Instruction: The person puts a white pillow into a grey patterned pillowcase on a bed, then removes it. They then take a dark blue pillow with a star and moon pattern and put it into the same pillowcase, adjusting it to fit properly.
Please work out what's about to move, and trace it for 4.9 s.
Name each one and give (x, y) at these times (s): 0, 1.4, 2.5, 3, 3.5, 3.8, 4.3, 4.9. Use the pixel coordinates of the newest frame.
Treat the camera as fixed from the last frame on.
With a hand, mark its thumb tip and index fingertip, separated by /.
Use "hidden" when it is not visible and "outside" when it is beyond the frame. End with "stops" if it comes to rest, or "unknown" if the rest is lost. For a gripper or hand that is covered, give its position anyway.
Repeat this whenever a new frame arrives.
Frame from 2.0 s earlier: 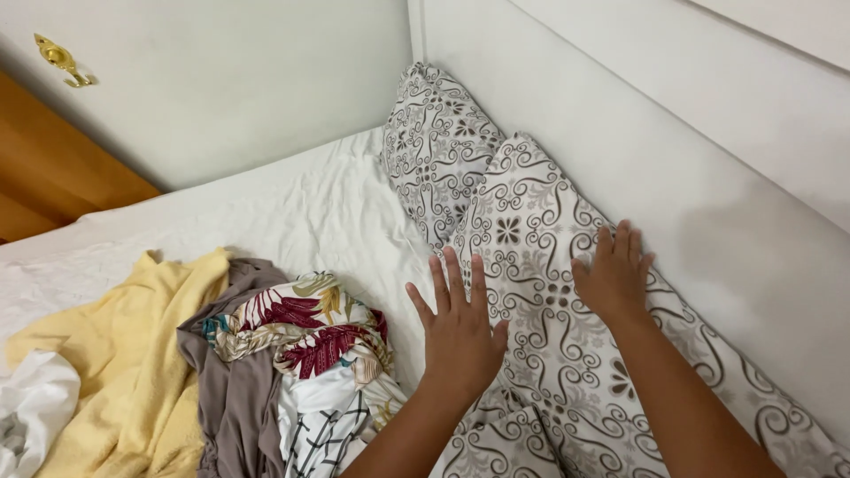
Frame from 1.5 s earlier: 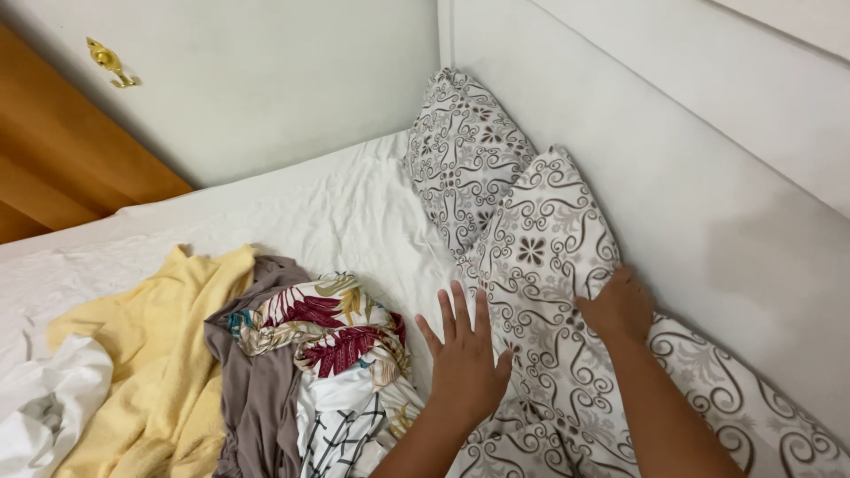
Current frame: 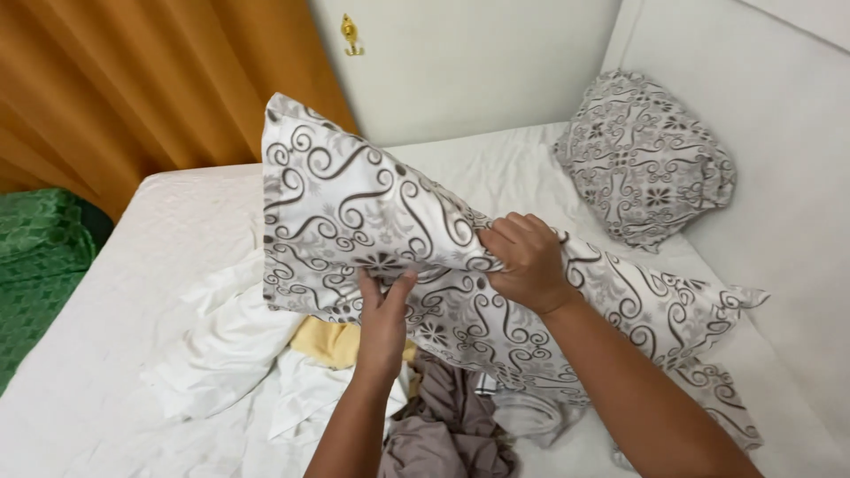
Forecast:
grey patterned pillowcase: (471, 285) (347, 313) (326, 398) (420, 398) (467, 374) (471, 364) (460, 367) (445, 360)
left hand: (409, 275)/(367, 256) (430, 311)/(407, 250) (428, 364)/(424, 301) (475, 390)/(443, 295) (488, 360)/(484, 341) (485, 364)/(469, 338) (464, 347)/(448, 314) (481, 379)/(483, 370)
right hand: (496, 259)/(484, 239) (486, 356)/(501, 328) (458, 371)/(446, 341) (502, 353)/(494, 325) (528, 356)/(523, 331) (536, 351)/(527, 330) (542, 357)/(530, 293) (482, 350)/(487, 314)

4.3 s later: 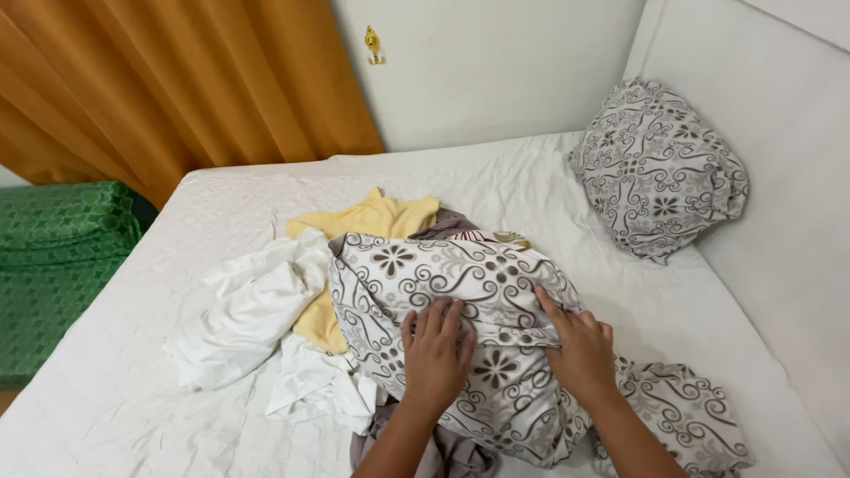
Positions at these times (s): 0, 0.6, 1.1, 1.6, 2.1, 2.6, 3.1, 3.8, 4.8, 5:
grey patterned pillowcase: (462, 343) (461, 345) (470, 347) (478, 339) (513, 292) (522, 265) (477, 315) (466, 367) (487, 382) (494, 388)
white pillow with teal logos: hidden hidden hidden (493, 314) (500, 291) (493, 282) (477, 281) (479, 318) (502, 328) (509, 340)
left hand: (471, 335)/(458, 302) (486, 368)/(489, 360) (501, 378)/(497, 361) (503, 342)/(498, 316) (435, 266)/(411, 250) (403, 225)/(403, 208) (406, 237)/(401, 240) (416, 278)/(411, 255) (447, 273)/(466, 273) (452, 274)/(465, 276)
right hand: (547, 351)/(539, 288) (489, 340)/(496, 307) (518, 327)/(517, 310) (530, 285)/(538, 279) (574, 258)/(590, 259) (598, 272)/(609, 262) (548, 259)/(568, 223) (534, 295)/(543, 291) (431, 334)/(458, 282) (440, 327)/(463, 317)

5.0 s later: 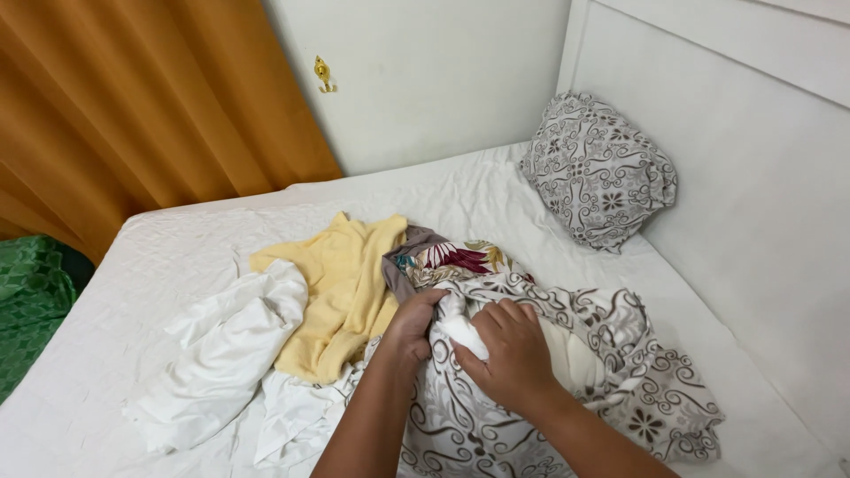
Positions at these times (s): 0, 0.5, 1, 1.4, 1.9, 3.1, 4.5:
grey patterned pillowcase: (511, 398) (500, 386) (503, 380) (499, 392) (499, 384) (450, 417) (445, 422)
white pillow with teal logos: (525, 348) (504, 342) (550, 312) (502, 323) (508, 317) (394, 345) (416, 319)
left hand: (448, 291)/(461, 291) (421, 293)/(424, 301) (508, 344)/(513, 272) (477, 327)/(478, 308) (456, 314)/(451, 322) (531, 327)/(495, 297) (503, 257)/(488, 241)
right hand: (455, 346)/(475, 332) (464, 378)/(501, 395) (486, 290)/(501, 288) (538, 322)/(529, 302) (582, 320)/(569, 282) (546, 288)/(523, 273) (522, 316)/(547, 265)

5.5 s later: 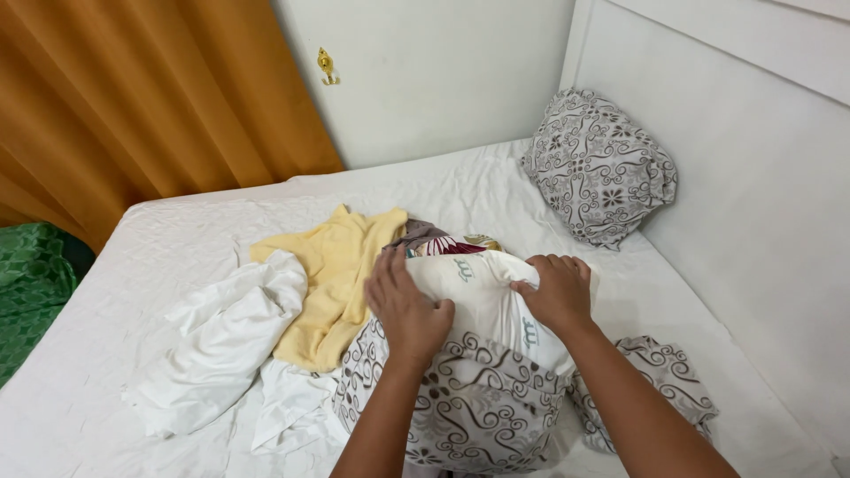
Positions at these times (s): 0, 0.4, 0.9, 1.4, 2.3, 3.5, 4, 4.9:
grey patterned pillowcase: (458, 398) (453, 408) (461, 395) (460, 377) (458, 402) (463, 391) (450, 375) (404, 358)
white pillow with teal logos: (485, 303) (512, 306) (514, 297) (526, 280) (501, 307) (497, 273) (465, 255) (428, 229)
left hand: (445, 302)/(404, 245) (450, 301)/(410, 260) (450, 315)/(424, 259) (437, 285)/(414, 231) (368, 312)/(370, 309) (450, 300)/(414, 280) (414, 280)/(378, 268) (531, 323)/(496, 263)
right hand: (513, 284)/(529, 266) (457, 351)/(452, 271) (456, 320)/(471, 241) (459, 269)/(471, 248) (481, 271)/(489, 255) (517, 269)/(534, 239) (534, 284)/(564, 270) (514, 253)/(503, 255)

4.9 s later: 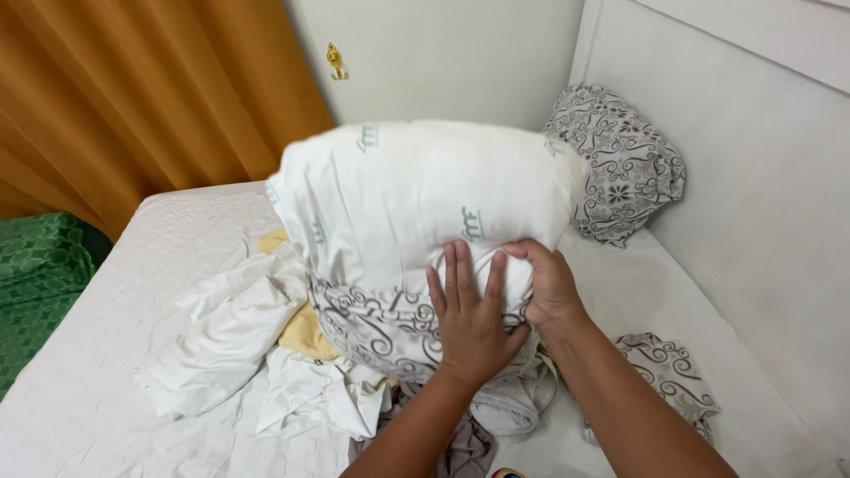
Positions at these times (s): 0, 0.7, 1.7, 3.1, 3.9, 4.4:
grey patterned pillowcase: (405, 339) (447, 361) (434, 381) (430, 391) (431, 393) (452, 377)
white pillow with teal logos: (432, 219) (464, 213) (471, 243) (415, 252) (428, 243) (426, 205)
left hand: (527, 311)/(495, 251) (473, 300)/(478, 274) (494, 368)/(487, 346) (411, 339)/(413, 322) (400, 305)/(382, 291) (331, 303)/(289, 275)
right hand: (514, 245)/(503, 247) (495, 238)/(496, 231) (509, 236)/(520, 237) (436, 347)/(450, 325) (462, 278)/(461, 259) (502, 257)/(484, 217)

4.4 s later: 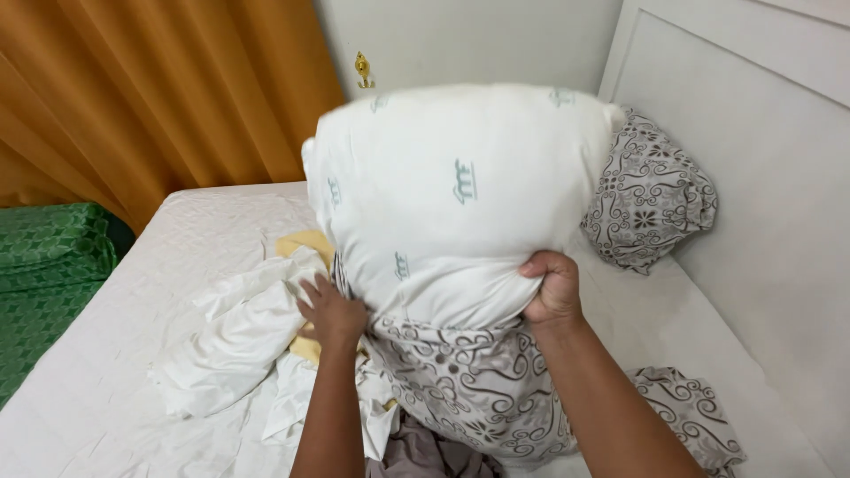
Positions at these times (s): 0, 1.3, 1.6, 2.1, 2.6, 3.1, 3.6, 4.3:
grey patterned pillowcase: (471, 385) (451, 352) (432, 380) (423, 385) (423, 386) (416, 369) (413, 372) (389, 361)
white pillow with teal logos: (458, 212) (501, 185) (481, 255) (510, 261) (550, 284) (545, 277) (528, 275) (501, 262)
left hand: (355, 303)/(316, 274) (347, 254)/(363, 238) (376, 286)/(394, 278) (403, 288)/(424, 285) (424, 299)/(433, 297) (426, 288)/(407, 294) (371, 298)/(363, 302) (388, 303)/(383, 292)
right hand: (532, 268)/(515, 227) (602, 260)/(592, 229) (550, 292)/(558, 288) (486, 337)/(476, 258) (477, 319)/(428, 265) (464, 311)/(451, 291) (460, 307)/(449, 304) (452, 294)/(435, 281)

